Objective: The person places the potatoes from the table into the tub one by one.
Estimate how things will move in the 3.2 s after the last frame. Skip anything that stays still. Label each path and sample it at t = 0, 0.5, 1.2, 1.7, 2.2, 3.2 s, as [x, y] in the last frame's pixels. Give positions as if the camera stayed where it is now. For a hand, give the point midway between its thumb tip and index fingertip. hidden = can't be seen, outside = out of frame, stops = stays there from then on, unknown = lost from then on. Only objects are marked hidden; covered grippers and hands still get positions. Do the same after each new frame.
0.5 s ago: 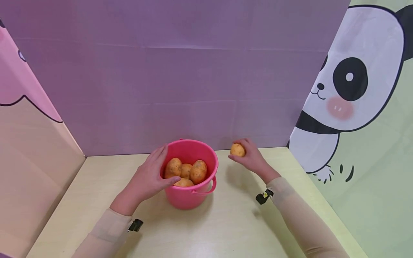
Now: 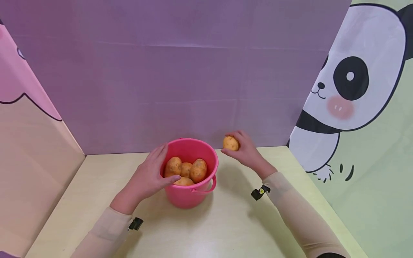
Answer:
small yellow potato: [230, 143] [220, 140] [201, 142] [192, 144] [188, 145] [187, 157]
right hand: [217, 143] [205, 141] [188, 145] [179, 146] [176, 147] [176, 149]

